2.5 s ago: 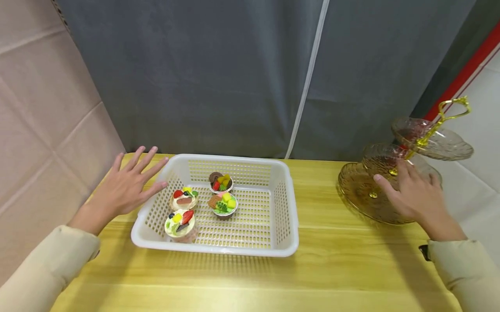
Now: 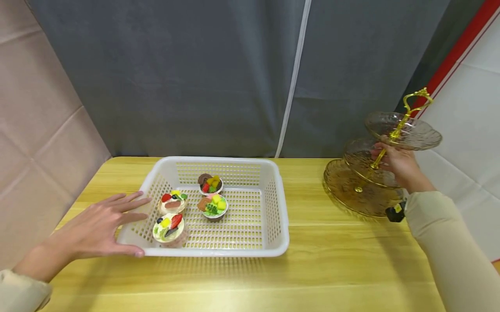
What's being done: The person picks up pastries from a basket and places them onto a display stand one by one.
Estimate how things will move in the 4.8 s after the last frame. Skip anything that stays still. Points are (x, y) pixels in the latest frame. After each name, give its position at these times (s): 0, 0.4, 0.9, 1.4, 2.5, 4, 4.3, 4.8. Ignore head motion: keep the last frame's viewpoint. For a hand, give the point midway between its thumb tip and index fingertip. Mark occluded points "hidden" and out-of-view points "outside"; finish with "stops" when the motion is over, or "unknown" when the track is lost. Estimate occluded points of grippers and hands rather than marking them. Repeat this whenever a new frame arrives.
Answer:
three-tier glass display stand with gold handle: (374, 166) (365, 164) (354, 163) (344, 162) (325, 162) stops
right hand: (380, 142) (369, 141) (356, 140) (346, 139) (323, 140) (326, 152) (321, 157) (280, 167)

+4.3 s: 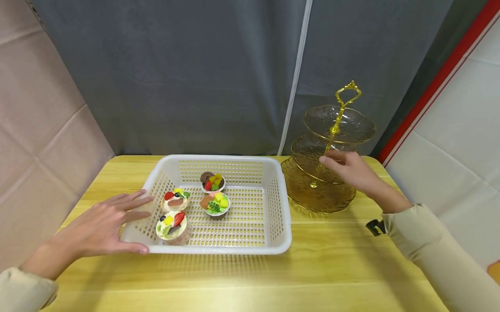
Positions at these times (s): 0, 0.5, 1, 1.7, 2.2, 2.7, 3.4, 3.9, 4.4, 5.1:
right hand: (323, 155) (282, 165) (256, 180) (231, 191) (223, 194) (213, 197) (209, 202) (207, 203) (207, 206) (207, 208)

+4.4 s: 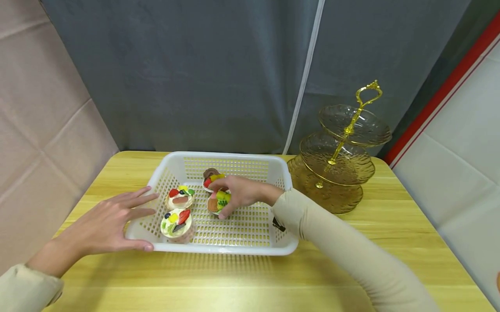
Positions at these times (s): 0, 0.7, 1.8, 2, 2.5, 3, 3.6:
cupcake with green, yellow and pink toppings: (220, 203) (216, 204) (211, 208) (211, 207) (209, 199) (210, 189) (243, 165)
right hand: (212, 204) (212, 206) (209, 210) (209, 211) (205, 204) (203, 195) (236, 168)

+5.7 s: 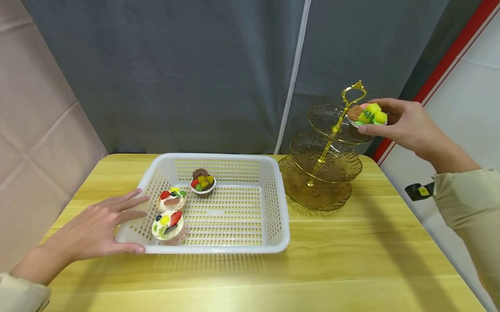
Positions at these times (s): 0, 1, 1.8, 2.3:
right hand: (367, 117) (364, 109) (361, 88) (303, 112)

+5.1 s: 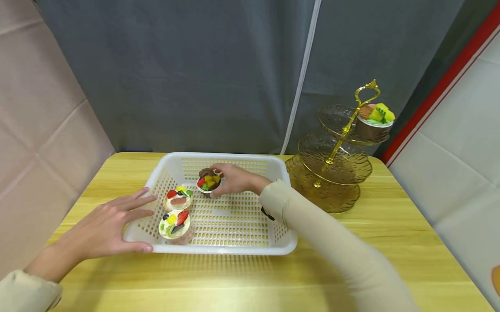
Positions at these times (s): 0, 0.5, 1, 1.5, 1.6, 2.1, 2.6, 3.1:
chocolate cupcake with strawberry and orange fruit: (209, 181) (207, 182) (204, 185) (205, 185) (206, 185) (207, 179) (218, 169) (224, 167)
right hand: (206, 185) (204, 183) (199, 187) (202, 187) (202, 188) (203, 183) (212, 172) (219, 169)

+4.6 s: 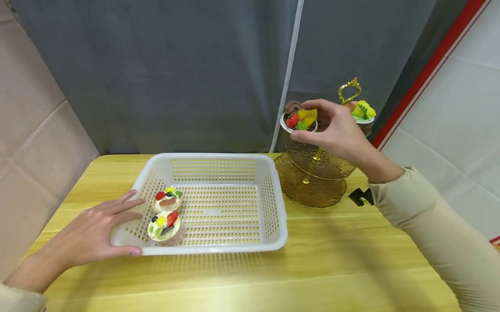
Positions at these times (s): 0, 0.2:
chocolate cupcake with strawberry and orange fruit: (300, 120) (317, 107)
right hand: (297, 121) (314, 108)

